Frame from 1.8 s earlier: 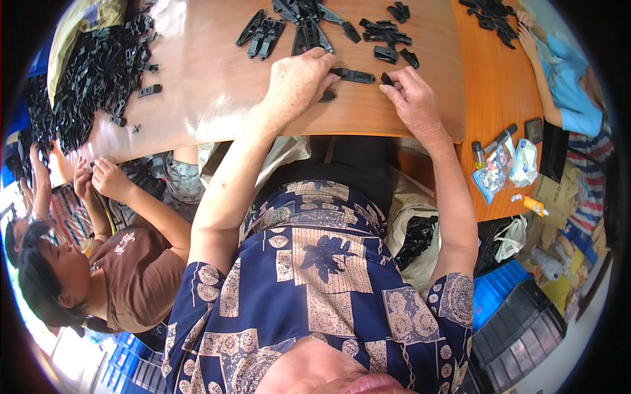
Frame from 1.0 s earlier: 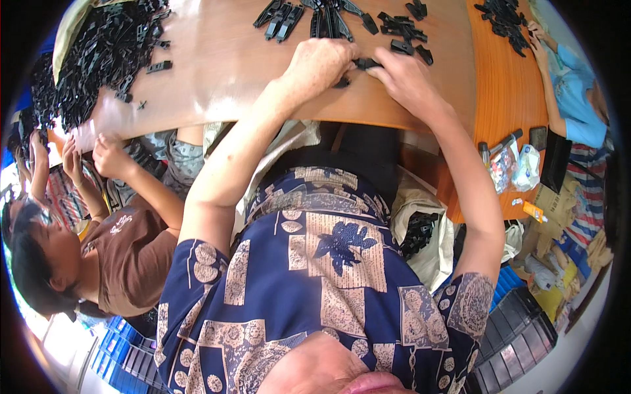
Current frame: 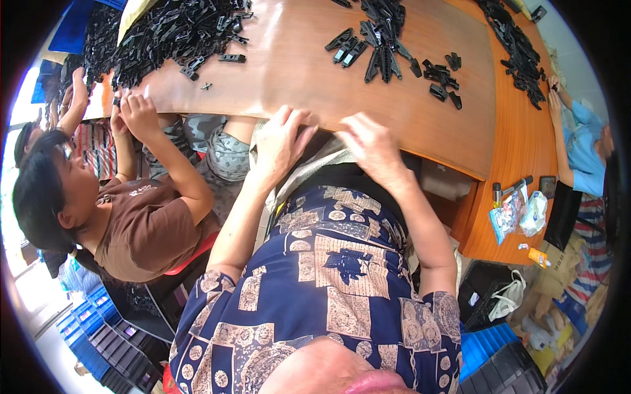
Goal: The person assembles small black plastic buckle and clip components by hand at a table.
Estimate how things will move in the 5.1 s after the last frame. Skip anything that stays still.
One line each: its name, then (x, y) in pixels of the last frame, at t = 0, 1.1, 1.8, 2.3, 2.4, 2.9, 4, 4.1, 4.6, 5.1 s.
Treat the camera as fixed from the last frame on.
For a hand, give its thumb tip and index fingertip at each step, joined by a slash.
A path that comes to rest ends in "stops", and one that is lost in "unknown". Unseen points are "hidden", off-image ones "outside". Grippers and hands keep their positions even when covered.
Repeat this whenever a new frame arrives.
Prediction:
long black plastic clip body: (354, 54) (367, 105) (366, 108) (361, 106) (363, 105) (362, 112) stops
long black plastic clip body: (345, 49) (365, 93) (362, 98) stops
long black plastic clip body: hidden (371, 69) (371, 69) (371, 69) (371, 69) (365, 63) (376, 99) stops
small black plastic cap: (438, 92) (420, 92) (387, 111) (369, 108) (372, 108) hidden hidden hidden hidden hidden
small black plastic cap: hidden hidden hidden hidden hidden (428, 87) (400, 103) (401, 102) hidden hidden
left hand: (313, 129)/(308, 111) (348, 112)/(359, 102) (352, 118)/(352, 106) (353, 117)/(353, 107) (352, 113)/(351, 104) (357, 75)/(357, 60) (364, 101)/(366, 93) (364, 101)/(366, 93) (365, 91)/(369, 81) (376, 74)/(373, 59)
right hand: (342, 135)/(346, 127) (424, 84)/(427, 86) (388, 118)/(391, 107) (368, 117)/(376, 111) (372, 112)/(379, 103) (423, 92)/(425, 81) (398, 109)/(400, 101) (400, 109)/(403, 101) (403, 98)/(404, 90) (420, 89)/(417, 80)

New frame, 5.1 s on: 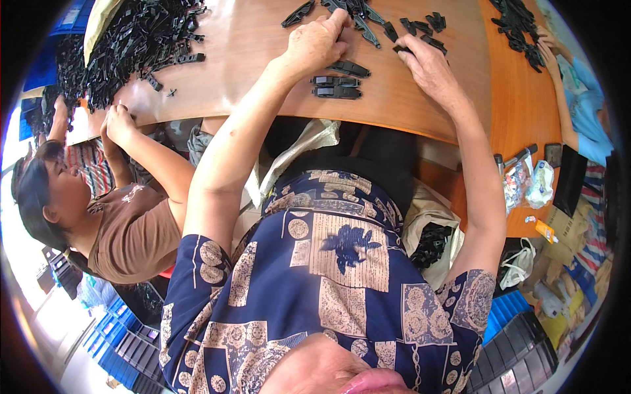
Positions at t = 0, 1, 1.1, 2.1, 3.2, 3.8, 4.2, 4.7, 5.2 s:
long black plastic clip body: (336, 93) (336, 93) (336, 93) (336, 93) (336, 93) (318, 105) (333, 99) (333, 104) (333, 104)
long black plastic clip body: hidden (359, 51) (358, 49) (340, 48) (338, 55) (347, 55) stops
small black plastic cap: (401, 48) (395, 69) (393, 67) (361, 47) (355, 56) hidden hidden hidden hidden
small black plastic cap: (440, 64) (440, 64) (440, 64) (440, 64) (440, 64) (411, 87) (413, 84) (363, 89) (358, 92)
left hand: (351, 44)/(346, 29) (359, 50)/(366, 38) (359, 46)/(364, 33) (344, 51)/(342, 43) (336, 62)/(335, 51) (314, 112)/(315, 93) (326, 106)/(334, 93) (322, 111)/(329, 100) (324, 114)/(329, 102)
right hand: (402, 55)/(398, 46) (393, 74)/(400, 68) (390, 73)/(397, 66) (358, 54)/(370, 50) (355, 63)/(363, 53) (415, 83)/(414, 75) (415, 90)/(419, 82) (368, 99)/(370, 85) (363, 102)/(370, 92)

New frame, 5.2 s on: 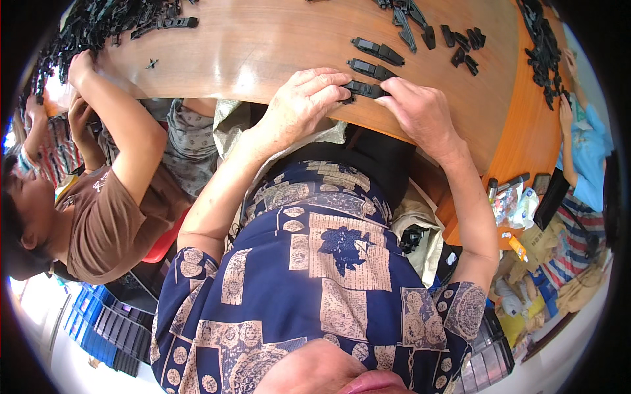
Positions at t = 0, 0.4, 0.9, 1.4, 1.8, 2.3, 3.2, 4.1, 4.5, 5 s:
long black plastic clip body: (348, 99) (318, 107) hidden hidden hidden hidden hidden hidden hidden hidden
long black plastic clip body: (364, 90) (324, 100) (296, 115) hidden hidden hidden hidden hidden hidden hidden
long black plastic clip body: outside outside outside outside hidden hidden (359, 33) (391, 82) stops
small black plastic cap: hidden hidden hidden hidden hidden hidden (433, 42) (413, 87) (404, 92) hidden
left hand: (333, 104)/(342, 93) (307, 115)/(311, 103) (290, 122)/(290, 111) outside (351, 22)/(347, 14) (353, 15)/(350, 6) (360, 38)/(352, 26) (370, 81)/(375, 69) (367, 84)/(372, 72) (392, 38)/(406, 30)
right hand: (378, 101)/(389, 92) (334, 106)/(347, 99) (362, 70)/(366, 44) (285, 130)/(275, 109) (447, 53)/(452, 40) (457, 31)/(464, 27) (432, 48)/(434, 37) (411, 93)/(420, 86) (400, 99)/(414, 94) (472, 71)/(467, 56)

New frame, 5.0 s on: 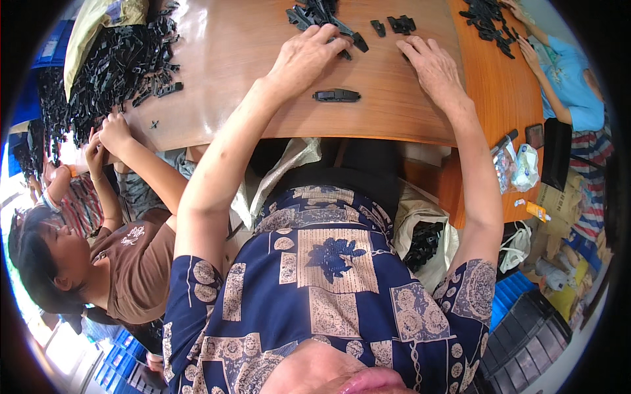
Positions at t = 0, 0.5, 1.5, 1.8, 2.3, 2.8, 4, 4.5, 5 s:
long black plastic clip body: (341, 50) (337, 64) (334, 68) (329, 65) (332, 79) stops
long black plastic clip body: hidden hidden hidden hidden (304, 38) (341, 57) (339, 69) stops
long black plastic clip body: hidden hidden hidden hidden hidden hidden (310, 31) (315, 54) (352, 59)
small black plastic cap: (405, 55) (388, 76) (367, 79) (351, 71) hidden hidden hidden hidden hidden
small black plastic cap: (360, 42) (360, 42) (360, 42) (360, 42) (369, 45) (364, 69) hidden hidden hidden
small black plastic cap: (379, 28) (379, 28) (379, 28) (379, 28) (379, 28) (379, 28) (375, 28) (367, 60) (386, 61)
left hand: (334, 58)/(343, 46) (331, 51)/(326, 46) (331, 79)/(328, 69) (329, 74)/(326, 66) (284, 39)/(295, 26) (340, 59)/(333, 45) (309, 37)/(304, 20) (313, 64)/(311, 46) (336, 60)/(346, 48)
right hand: (417, 57)/(407, 46) (392, 72)/(386, 65) (366, 89)/(373, 83) (351, 78)/(360, 74) (367, 49)/(369, 41) (363, 75)/(366, 66) (368, 41)/(372, 31) (376, 63)/(372, 56) (387, 65)/(389, 59)

